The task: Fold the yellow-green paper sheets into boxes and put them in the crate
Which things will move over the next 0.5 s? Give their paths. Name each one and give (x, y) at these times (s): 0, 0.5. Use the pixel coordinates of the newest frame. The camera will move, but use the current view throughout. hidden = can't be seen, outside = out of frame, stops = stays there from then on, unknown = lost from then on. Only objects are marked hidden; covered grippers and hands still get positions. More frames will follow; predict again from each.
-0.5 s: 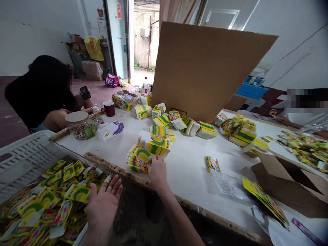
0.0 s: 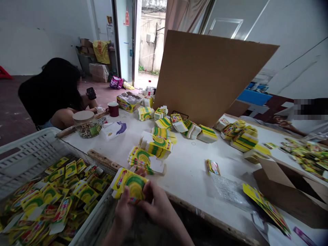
yellow-green paper box: (131, 184) (141, 186)

